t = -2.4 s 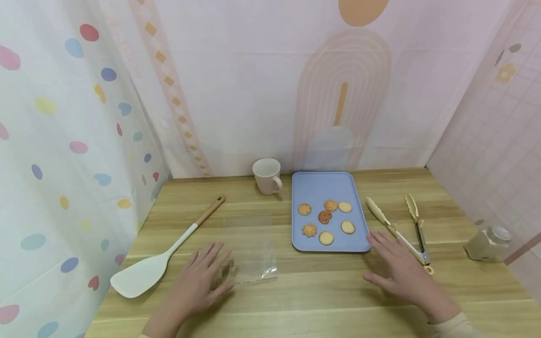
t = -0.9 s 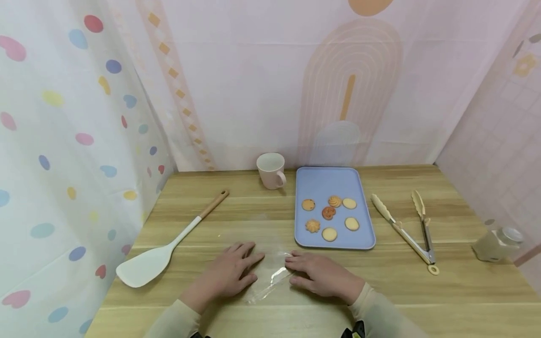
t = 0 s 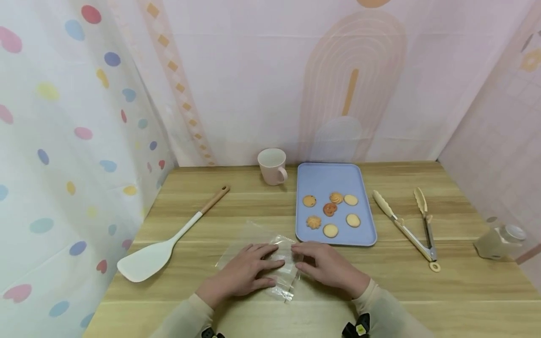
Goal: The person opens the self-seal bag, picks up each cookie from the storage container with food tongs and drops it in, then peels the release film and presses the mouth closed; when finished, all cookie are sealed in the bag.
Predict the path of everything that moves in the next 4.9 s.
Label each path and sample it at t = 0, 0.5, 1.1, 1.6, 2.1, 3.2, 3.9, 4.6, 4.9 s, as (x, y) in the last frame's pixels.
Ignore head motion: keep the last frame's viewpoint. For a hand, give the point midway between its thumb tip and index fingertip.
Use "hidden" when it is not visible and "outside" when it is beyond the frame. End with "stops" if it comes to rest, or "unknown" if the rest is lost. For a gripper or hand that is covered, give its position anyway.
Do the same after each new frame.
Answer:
left hand: (269, 270) (268, 268) (265, 260) (264, 254) (276, 254) (270, 245) (280, 249) (282, 251) (276, 246)

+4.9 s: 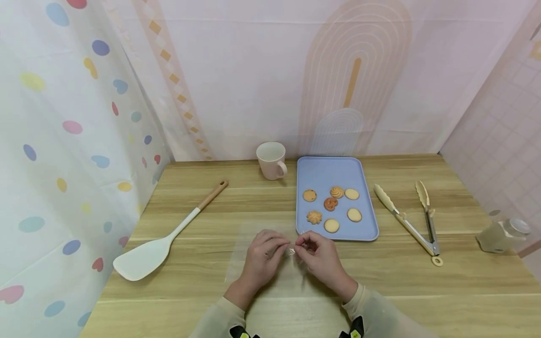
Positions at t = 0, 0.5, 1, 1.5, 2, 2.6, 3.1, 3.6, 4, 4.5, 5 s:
clear self-seal bag: (266, 253) (267, 251) (268, 244) (268, 246) (267, 247) (272, 241) (271, 241) (276, 238) (277, 238) (279, 241) (281, 244)
left hand: (276, 242) (271, 237) (274, 239) (268, 237) (266, 237) (274, 242) (272, 236) (262, 231) (265, 236) stops
right hand: (283, 246) (282, 246) (273, 252) (284, 247) (280, 249) (286, 245) (282, 244) (286, 241) (289, 240) (288, 242) (290, 233)

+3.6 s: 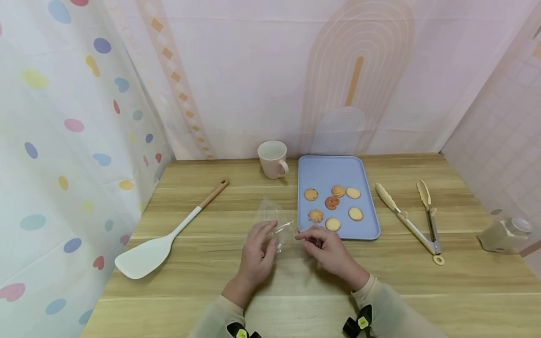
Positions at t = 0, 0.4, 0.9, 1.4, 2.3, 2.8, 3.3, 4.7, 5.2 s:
clear self-seal bag: (278, 237) (279, 237) (280, 240) (283, 242) (280, 249) (278, 251) (279, 244) stops
left hand: (264, 230) (267, 235) (267, 234) (269, 235) (278, 241) (273, 237) (270, 233) (272, 238) (273, 238)
right hand: (288, 240) (290, 239) (290, 241) (291, 231) (286, 235) (285, 239) (290, 232) (410, 232) (411, 232)

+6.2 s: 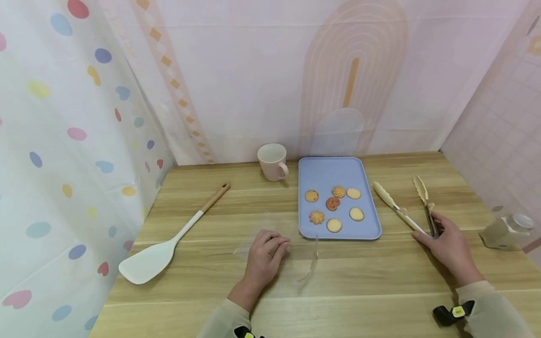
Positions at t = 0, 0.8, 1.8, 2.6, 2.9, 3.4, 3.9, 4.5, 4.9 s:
cream-tipped food tongs: (416, 217) (412, 207) (367, 215) (352, 228) stops
right hand: (407, 221) (408, 215) (371, 223) (357, 231) stops

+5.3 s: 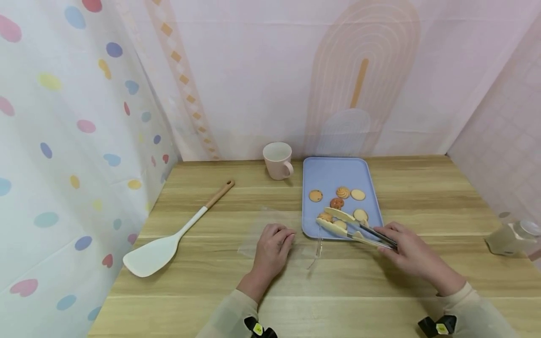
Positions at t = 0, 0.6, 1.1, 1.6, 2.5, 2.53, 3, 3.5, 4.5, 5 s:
cream-tipped food tongs: (358, 230) (367, 243) (347, 257) (317, 250) (310, 251) (310, 251) (315, 250) (310, 251) (306, 249) (318, 250)
flower-shaped cookie: (325, 218) (324, 227) (310, 245) hidden hidden hidden hidden hidden hidden hidden
right hand: (361, 237) (375, 253) (356, 262) (325, 254) (313, 253) (313, 253) (319, 255) (317, 255) (314, 252) (323, 253)

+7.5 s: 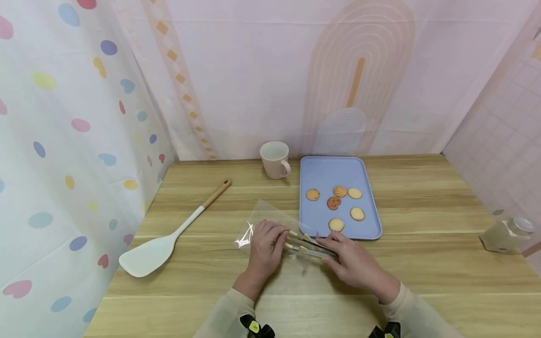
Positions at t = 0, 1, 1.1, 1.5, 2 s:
cream-tipped food tongs: (301, 244) (293, 242) (293, 242) (306, 247) (353, 246)
left hand: (276, 230) (279, 232) (277, 231) (271, 226) (266, 224)
right hand: (306, 248) (299, 246) (299, 246) (313, 252) (361, 252)

